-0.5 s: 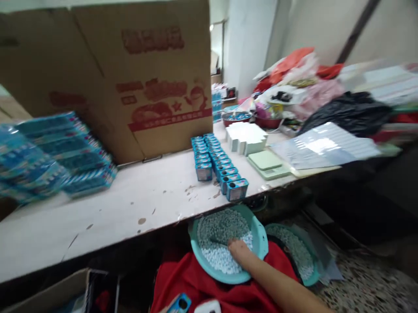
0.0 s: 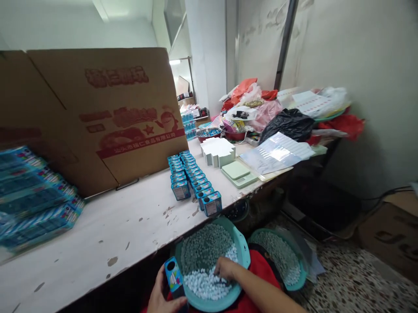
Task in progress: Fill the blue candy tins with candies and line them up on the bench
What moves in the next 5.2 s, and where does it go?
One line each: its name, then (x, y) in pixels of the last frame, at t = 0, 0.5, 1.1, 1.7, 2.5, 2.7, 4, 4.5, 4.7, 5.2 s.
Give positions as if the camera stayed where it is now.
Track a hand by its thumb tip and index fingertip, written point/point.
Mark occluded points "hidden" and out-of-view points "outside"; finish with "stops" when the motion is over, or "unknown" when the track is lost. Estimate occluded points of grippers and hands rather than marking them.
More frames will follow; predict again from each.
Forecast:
blue candy tin: (174, 279) (188, 254) (196, 256) (177, 266) (194, 259) (195, 260) (188, 253) (197, 254) (190, 258) (181, 262)
narrow metal scoop: hidden (213, 239) (199, 240) (206, 270) (198, 247) (198, 248) (210, 243) (204, 244) (201, 236) (205, 271)
left hand: (179, 295)/(168, 263) (198, 270)/(182, 243) (202, 269)/(188, 243) (191, 277)/(170, 256) (203, 273)/(187, 246) (204, 274)/(188, 247) (196, 264)/(182, 243) (203, 268)/(189, 242) (199, 268)/(182, 245) (192, 271)/(172, 250)

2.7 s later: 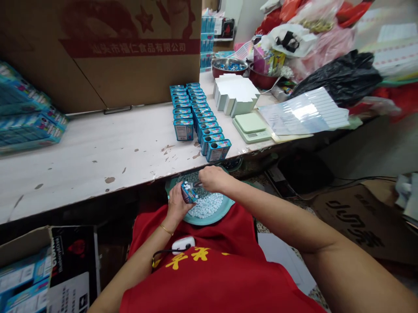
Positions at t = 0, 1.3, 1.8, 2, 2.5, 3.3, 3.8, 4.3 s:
blue candy tin: (188, 192) (182, 186) (190, 188) (184, 190) (176, 191) (185, 192) (177, 190) (182, 140)
narrow metal scoop: (195, 184) (206, 183) (202, 183) (201, 176) (193, 199) (193, 186) (212, 185) (205, 197)
left hand: (194, 202)/(183, 182) (189, 195)/(178, 177) (195, 198)/(185, 178) (191, 198)/(178, 179) (185, 199)/(168, 181) (191, 202)/(178, 182) (177, 201)/(177, 183) (191, 143)/(172, 133)
right hand: (202, 183)/(200, 179) (225, 187)/(210, 186) (205, 177)/(201, 173) (215, 176)/(209, 176) (204, 203)/(200, 204) (205, 182)/(200, 185) (226, 186)/(221, 190) (214, 202)/(208, 203)

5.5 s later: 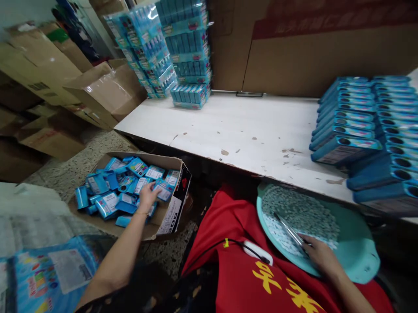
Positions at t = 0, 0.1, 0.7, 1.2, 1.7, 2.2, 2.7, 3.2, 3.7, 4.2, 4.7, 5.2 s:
blue candy tin: (161, 189) (158, 185) (244, 225) (276, 199) (291, 205) (288, 199) (278, 195) (287, 200) (288, 202) (282, 197) (286, 201) (290, 205)
narrow metal scoop: (294, 232) (293, 232) (288, 219) (320, 222) (334, 216) (342, 221) (294, 228) (330, 217) (343, 218) (286, 222) (327, 224) (340, 224)
left hand: (159, 188)/(154, 184) (154, 185)/(149, 180) (253, 237)/(247, 222) (281, 211)/(274, 196) (295, 215)/(294, 203) (293, 210)/(286, 196) (284, 206)/(275, 192) (291, 210)/(290, 197) (290, 210)/(289, 197) (286, 208)/(280, 194) (288, 210)/(286, 197) (290, 212)/(291, 200)

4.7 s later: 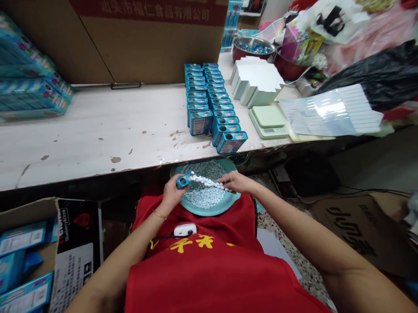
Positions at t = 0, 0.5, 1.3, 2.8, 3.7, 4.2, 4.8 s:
blue candy tin: (185, 180) (189, 181) (177, 180) (184, 185) (164, 184) (169, 184) (190, 183)
narrow metal scoop: (208, 182) (205, 181) (202, 193) (213, 180) (206, 174) (203, 187) (206, 186)
left hand: (188, 186)/(184, 177) (190, 187)/(188, 177) (182, 186)/(176, 177) (190, 191)/(184, 180) (171, 190)/(163, 181) (175, 189)/(168, 180) (190, 189)/(189, 179)
right hand: (224, 188)/(212, 185) (222, 178)/(215, 183) (215, 197)/(207, 195) (228, 183)/(218, 181) (213, 182)/(210, 181) (214, 195)/(209, 190) (222, 186)/(212, 190)

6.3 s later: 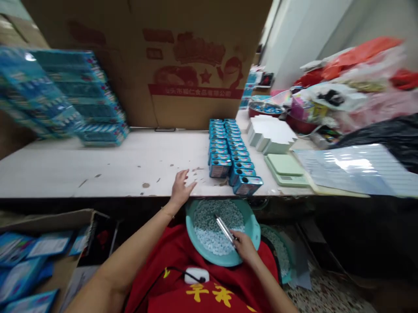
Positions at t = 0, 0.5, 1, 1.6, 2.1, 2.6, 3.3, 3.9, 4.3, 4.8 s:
blue candy tin: hidden (83, 242) (82, 240) (134, 272) (153, 288) (135, 286) (188, 225) (194, 218) (200, 219) (195, 214)
narrow metal scoop: (225, 230) (218, 233) (218, 234) (224, 220) (218, 216) (214, 208) (212, 234) (220, 218) (217, 218) (212, 229)
left hand: (195, 182)/(190, 169) (81, 263)/(69, 256) (86, 235)/(83, 235) (131, 262)/(141, 255) (138, 309)/(163, 259) (124, 312)/(150, 271) (183, 228)/(181, 218) (194, 225)/(194, 213) (200, 226)/(200, 215) (190, 222)/(187, 212)
right hand: (235, 239)/(226, 229) (227, 244)/(221, 240) (230, 239)/(223, 236) (235, 231)/(230, 228) (228, 230)/(225, 229) (219, 220)/(219, 218) (224, 241)/(215, 239) (237, 224)/(226, 223) (228, 214)/(225, 213) (223, 236)/(219, 237)

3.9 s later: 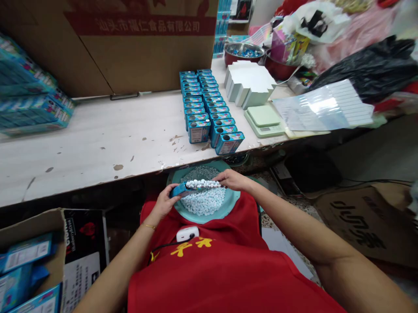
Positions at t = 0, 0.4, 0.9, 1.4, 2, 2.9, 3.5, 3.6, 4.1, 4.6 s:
narrow metal scoop: (204, 183) (200, 184) (199, 194) (205, 195) (198, 186) (200, 187) (201, 187) (198, 188) (205, 185) hidden
left hand: (181, 196)/(179, 186) (186, 195)/(185, 186) (176, 195)/(171, 187) (175, 193)/(170, 185) (182, 195)/(181, 186) (174, 195)/(170, 187) (179, 197)/(179, 187) (180, 197)/(181, 187) (174, 199)/(172, 190) (175, 197)/(170, 189)
right hand: (220, 185)/(210, 186) (210, 178)/(208, 177) (211, 197)/(207, 198) (219, 198)/(212, 199) (213, 180)/(212, 184) unknown

